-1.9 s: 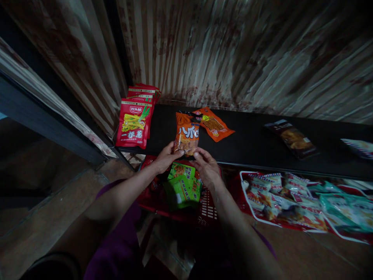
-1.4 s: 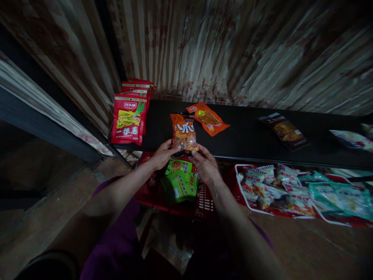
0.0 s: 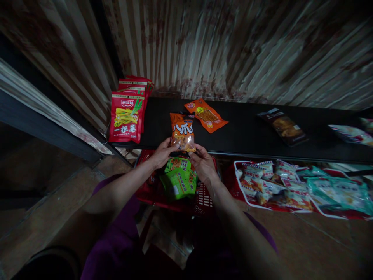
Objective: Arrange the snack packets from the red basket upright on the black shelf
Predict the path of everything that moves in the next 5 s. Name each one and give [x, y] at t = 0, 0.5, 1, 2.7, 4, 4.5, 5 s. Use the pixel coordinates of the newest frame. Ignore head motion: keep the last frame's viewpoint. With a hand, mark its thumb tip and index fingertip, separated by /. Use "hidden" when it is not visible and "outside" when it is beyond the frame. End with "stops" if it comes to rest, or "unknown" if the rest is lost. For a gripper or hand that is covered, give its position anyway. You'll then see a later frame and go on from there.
orange and black snack packet: [183, 132] [181, 133] [178, 136] [179, 140] stops
bunch of green snack packets: [180, 178] [180, 178] [180, 178] [160, 179] hidden [186, 173] [185, 171]
left hand: [182, 145]/[180, 140] [178, 139]/[177, 136] [176, 139]/[175, 135] stops
right hand: [189, 152]/[193, 145] [186, 154]/[190, 147] [183, 156]/[187, 150] [170, 174]/[178, 168] unknown

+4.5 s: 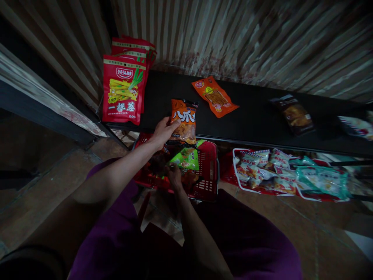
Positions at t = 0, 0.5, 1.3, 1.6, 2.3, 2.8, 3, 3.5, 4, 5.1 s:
orange and black snack packet: [184, 121] [183, 122] [190, 126] [190, 123] [194, 115] [199, 114] [197, 114] [191, 110] [180, 124] [180, 144]
left hand: [181, 120]/[179, 120] [180, 120]/[178, 120] [183, 129]/[184, 124] [182, 127]/[182, 125] [186, 134]/[185, 126] [188, 141]/[192, 125] [186, 141]/[190, 122] [185, 132]/[182, 117] [164, 100]/[163, 99] [178, 111]/[173, 118]
right hand: [165, 166]/[166, 166] [192, 152]/[192, 156] [197, 135]/[196, 131] [198, 131]/[196, 127] [197, 126]/[197, 121] [203, 123]/[202, 121] [203, 123]/[200, 120] [191, 132]/[199, 115] [189, 145]/[192, 128] [204, 133]/[196, 126]

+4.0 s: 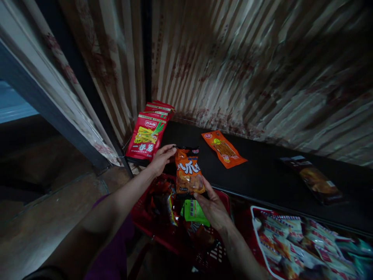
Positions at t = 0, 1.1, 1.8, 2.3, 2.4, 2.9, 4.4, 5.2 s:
orange and black snack packet: [188, 170] [187, 190] [202, 181] [201, 170] [197, 165] [200, 181] [201, 194] [196, 162]
left hand: [177, 149]/[177, 147] [188, 159]/[183, 163] [189, 166]/[191, 160] [201, 187]/[195, 160] [199, 183]/[193, 159] [191, 190]/[199, 177] [192, 206]/[197, 195] [187, 168]/[192, 163]
right hand: [195, 192]/[200, 175] [210, 184]/[203, 175] [210, 175]/[210, 171] [226, 177]/[212, 164] [222, 178]/[209, 166] [229, 172]/[222, 170] [218, 175]/[221, 170] [204, 180]/[206, 166]

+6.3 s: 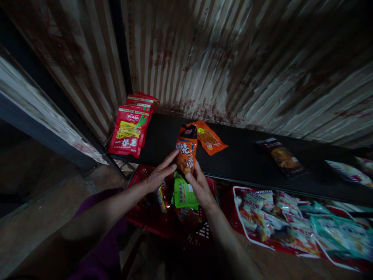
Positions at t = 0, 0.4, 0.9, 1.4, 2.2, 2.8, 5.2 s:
orange and black snack packet: [186, 149] [190, 148] [186, 147] [178, 123] [167, 113] stops
left hand: [177, 165]/[179, 151] [175, 165]/[173, 153] [171, 164]/[169, 152] [165, 137]/[167, 129] [161, 128]/[160, 119] [163, 129]/[163, 120] [127, 115]/[120, 109]
right hand: [185, 172]/[188, 153] [191, 164]/[190, 157] [180, 164]/[185, 154] [175, 132]/[182, 126] [167, 122]/[171, 121] [169, 121]/[175, 116] unknown

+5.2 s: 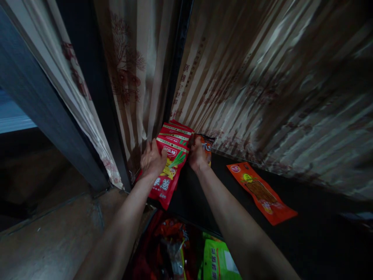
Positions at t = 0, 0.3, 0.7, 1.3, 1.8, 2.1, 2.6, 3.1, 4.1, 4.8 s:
left hand: [164, 149]/[155, 139] [160, 160]/[150, 149] [157, 160]/[151, 150] [158, 162]/[151, 152] [158, 162]/[151, 153] [158, 162]/[151, 153] [158, 163]/[150, 153] [159, 164]/[155, 153] [164, 169]/[160, 154] [167, 172]/[163, 157]

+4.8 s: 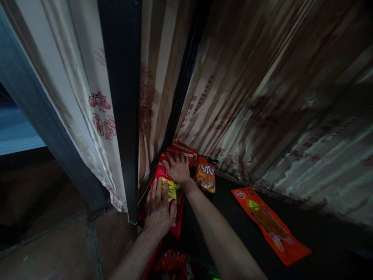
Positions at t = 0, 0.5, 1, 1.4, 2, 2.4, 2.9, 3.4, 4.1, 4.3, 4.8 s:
right hand: [164, 161]/[168, 153] [168, 156]/[171, 151] [189, 156]/[189, 152] [185, 158]/[186, 153] stops

